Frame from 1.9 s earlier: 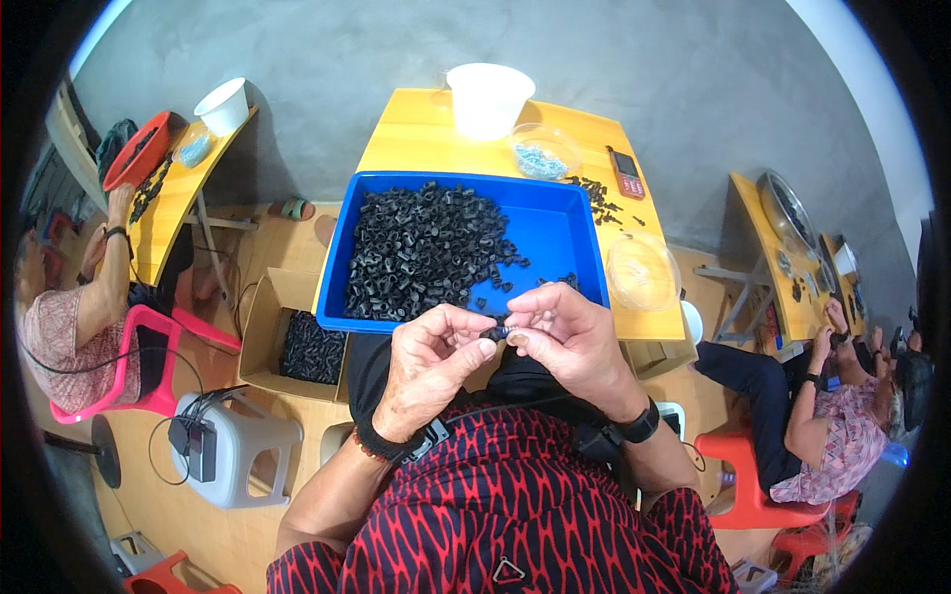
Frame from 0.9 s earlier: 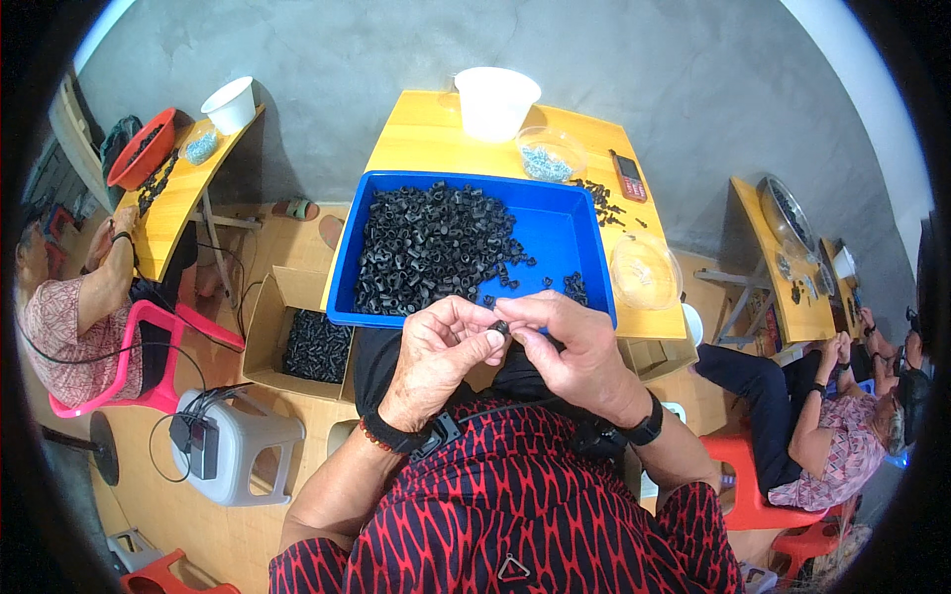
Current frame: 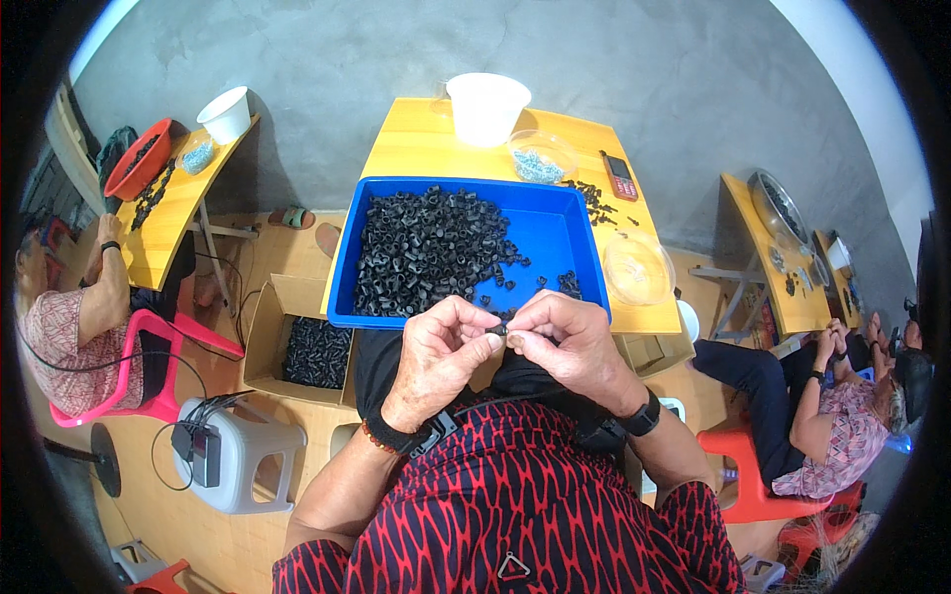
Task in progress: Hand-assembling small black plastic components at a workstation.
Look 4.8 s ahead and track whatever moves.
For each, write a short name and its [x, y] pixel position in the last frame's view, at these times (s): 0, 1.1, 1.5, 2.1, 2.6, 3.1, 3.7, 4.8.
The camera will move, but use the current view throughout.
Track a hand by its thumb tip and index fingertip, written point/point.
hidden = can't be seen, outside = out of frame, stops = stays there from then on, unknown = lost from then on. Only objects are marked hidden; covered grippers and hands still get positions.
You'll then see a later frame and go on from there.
black plastic housing: [499, 328] [479, 311] [484, 311] [487, 316] [488, 317] [489, 319] [494, 318] [499, 319]
small black plastic clip: hidden hidden [503, 278] [493, 307] [492, 310] [490, 315] hidden hidden
left hand: [500, 341]/[493, 325] [477, 318]/[477, 304] [480, 317]/[480, 304] [489, 321]/[485, 312] [488, 323]/[487, 318] [480, 320]/[482, 321] [485, 321]/[491, 324] [496, 327]/[498, 321]
right hand: [515, 339]/[519, 333] [515, 288]/[514, 279] [510, 281]/[504, 278] [501, 308]/[494, 304] [505, 313]/[504, 309] [507, 331]/[499, 313] [487, 343]/[500, 321] [500, 342]/[490, 305]

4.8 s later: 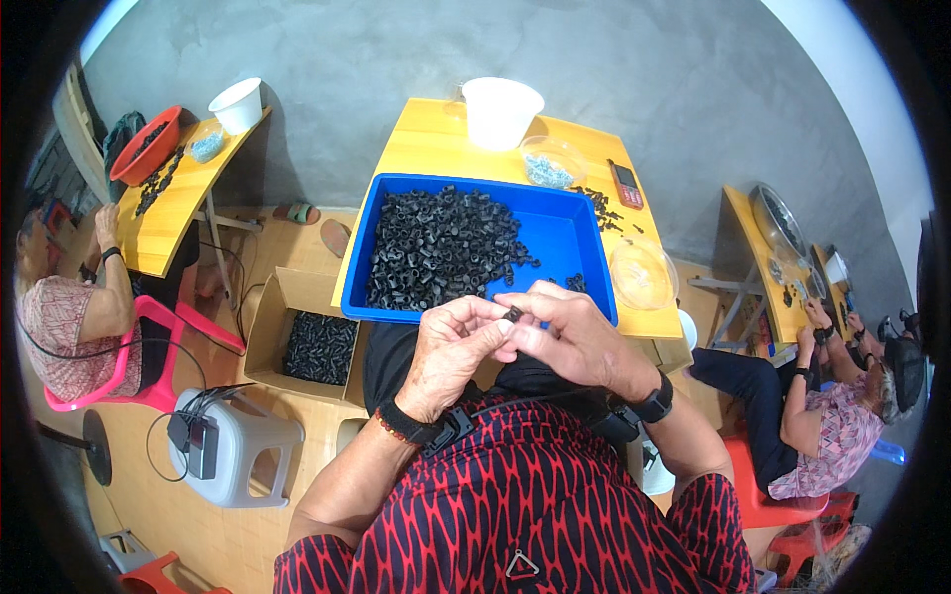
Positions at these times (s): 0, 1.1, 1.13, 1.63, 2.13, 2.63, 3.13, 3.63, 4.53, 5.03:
left hand: [510, 323]/[511, 317] [504, 328]/[503, 318] [504, 328]/[503, 319] [502, 322]/[505, 312] [492, 316]/[494, 316] [499, 314]/[502, 317] [499, 318]/[500, 324] [498, 321]/[496, 327] [503, 323]/[503, 325] [429, 287]/[428, 292]
right hand: [515, 336]/[504, 301] [524, 325]/[519, 310] [524, 325]/[519, 310] [526, 320]/[517, 310] [516, 339]/[514, 307] [496, 344]/[518, 323] [508, 336]/[512, 301] [504, 339]/[500, 300] [504, 341]/[506, 312] [536, 290]/[539, 271]

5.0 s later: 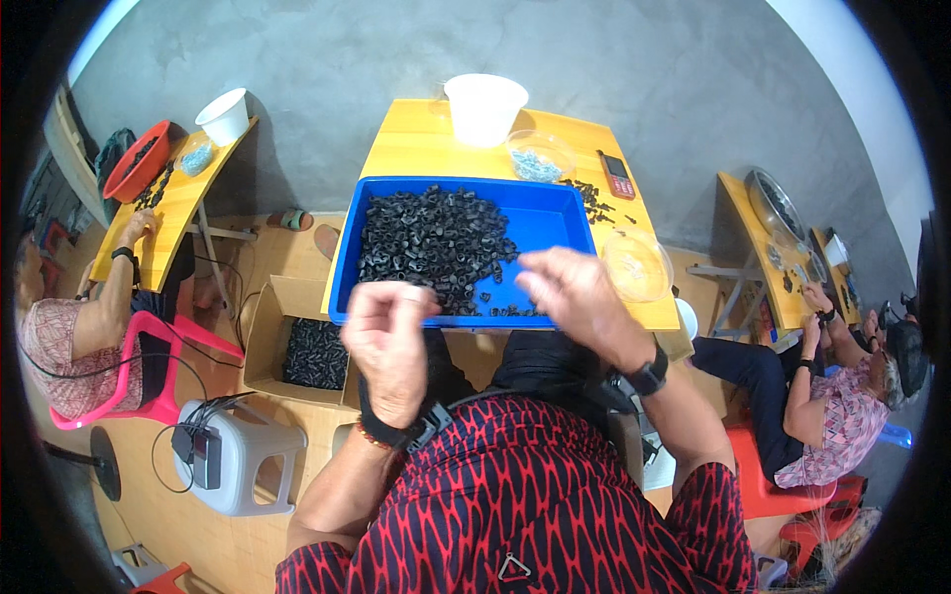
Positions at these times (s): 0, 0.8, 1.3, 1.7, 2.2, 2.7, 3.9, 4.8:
black plastic housing: hidden hidden hidden hidden [478, 316] [455, 317] [454, 315] [470, 315]
left hand: [414, 291]/[413, 296] [279, 286]/[255, 292] [358, 279]/[343, 258] [387, 281]/[377, 262] [481, 325]/[487, 300] [452, 318]/[446, 307] [451, 314]/[448, 305] [466, 319]/[466, 306]
right hand: [524, 288]/[526, 269] [535, 267]/[525, 258] [511, 269]/[509, 262] [508, 274]/[512, 266] [492, 314]/[487, 299] [593, 271]/[589, 263] [626, 274]/[623, 273] [609, 289]/[605, 279]

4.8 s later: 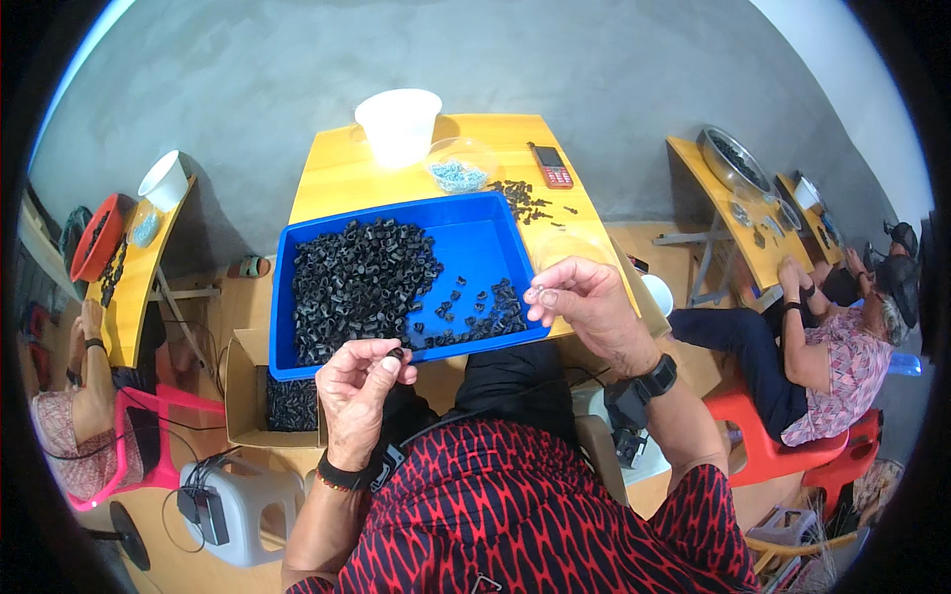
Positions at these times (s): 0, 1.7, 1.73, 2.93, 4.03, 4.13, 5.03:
black plastic housing: [395, 353] [416, 362] [416, 360] [425, 364] stops
tiny metal spring: [536, 291] [425, 355] [424, 353] [429, 359] hidden hidden hidden
left hand: [392, 359]/[390, 345] [413, 367]/[411, 355] [413, 367]/[410, 354] [420, 369]/[417, 356] [424, 372]/[420, 363] stops
right hand: [540, 298]/[534, 289] [443, 354]/[432, 341] [442, 352]/[430, 340] [436, 364]/[425, 348] [441, 367]/[438, 359] [442, 369]/[440, 361] [442, 372]/[434, 365]

